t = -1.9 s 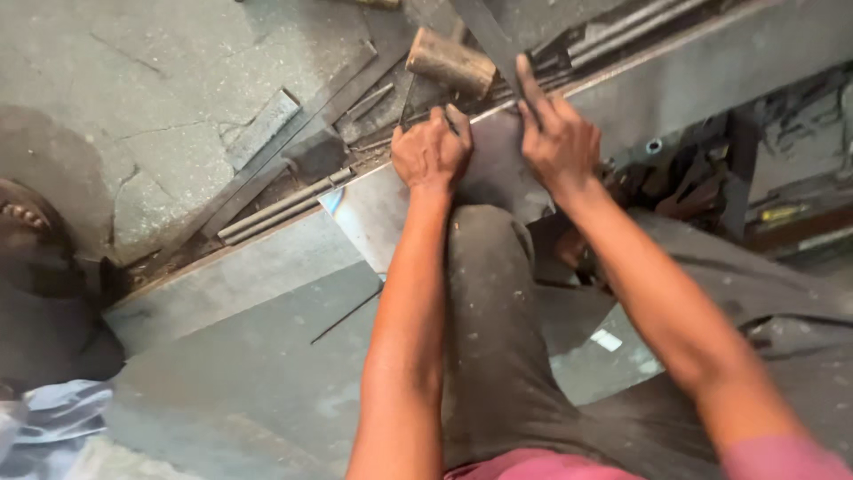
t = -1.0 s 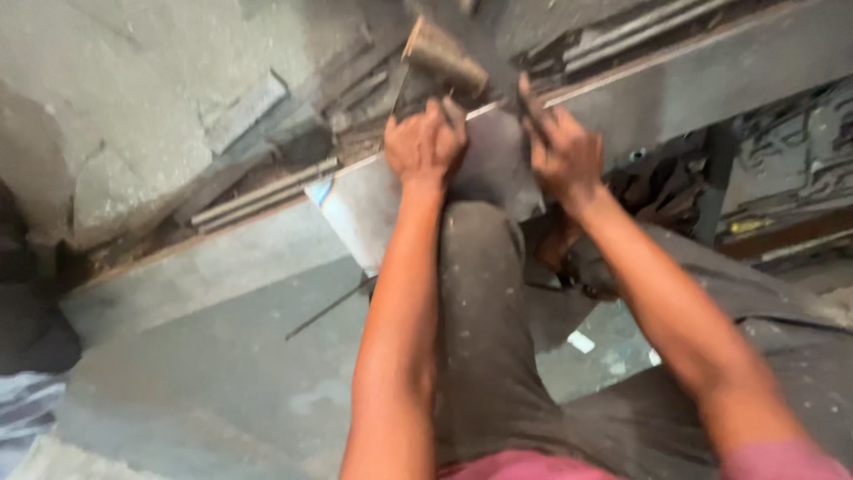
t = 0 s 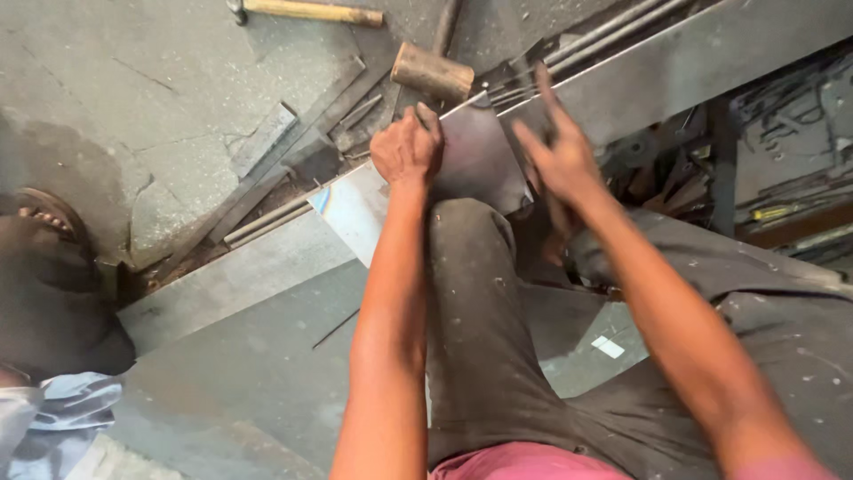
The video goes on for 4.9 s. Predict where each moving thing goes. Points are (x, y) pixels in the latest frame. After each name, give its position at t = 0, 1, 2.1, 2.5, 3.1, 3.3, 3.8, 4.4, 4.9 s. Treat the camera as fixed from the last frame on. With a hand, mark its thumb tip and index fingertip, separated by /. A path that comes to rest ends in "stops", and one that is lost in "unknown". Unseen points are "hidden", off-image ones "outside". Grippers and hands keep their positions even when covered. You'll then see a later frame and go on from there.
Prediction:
flat metal file with wooden handle: (528, 140) (515, 127) (534, 135) (567, 160) (521, 77) (563, 146) (519, 73) (570, 113) (608, 19)
rectangular steel sheet with blue heat mark: (424, 181) (417, 182) (431, 189) (433, 180) (434, 169) (430, 163) (429, 172) (425, 153) (423, 162)
left hand: (427, 106)/(419, 126) (428, 108)/(424, 128) (435, 116)/(428, 131) (438, 86)/(431, 104) (450, 81)/(442, 101) (445, 72)/(436, 92) (449, 79)/(443, 98) (440, 67)/(436, 86) (424, 76)/(414, 79)
right hand: (523, 124)/(551, 76) (515, 168)/(506, 110) (548, 182)/(528, 122) (573, 201)/(558, 135) (529, 134)/(522, 80) (570, 193)/(543, 125) (512, 135)/(531, 82) (571, 154)/(549, 88) (622, 59)/(578, 4)

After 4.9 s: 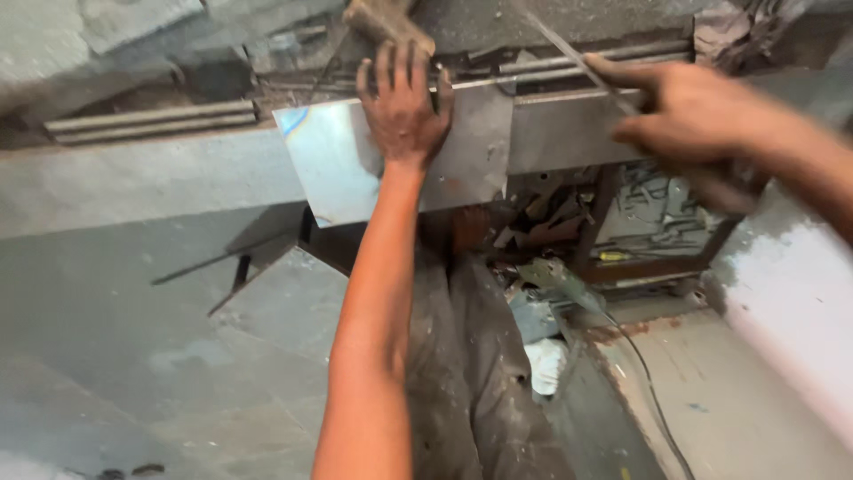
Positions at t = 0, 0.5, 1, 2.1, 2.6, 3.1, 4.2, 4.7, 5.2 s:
flat metal file with wooden handle: (620, 99) (535, 100) (563, 123) (524, 88) (592, 74) (535, 84) (559, 189) (491, 172) (518, 136)
rectangular steel sheet with blue heat mark: (400, 152) (385, 150) (390, 149) (395, 144) (395, 148) (386, 141) (397, 145) (413, 141) (407, 135)
left hand: (438, 64)/(418, 59) (423, 66)/(407, 77) (420, 60)/(408, 71) (425, 63)/(414, 80) (420, 52)/(405, 62) (413, 56)/(402, 72) (417, 63)/(405, 68) (414, 59)/(406, 71) (412, 54)/(404, 66)
right hand: (619, 138)/(598, 70) (551, 126)/(518, 91) (572, 143)/(535, 93) (518, 153)/(532, 75) (599, 105)/(577, 38) (545, 111)/(553, 91) (537, 202)/(548, 137) (478, 189)/(524, 133) (524, 161)/(529, 130)

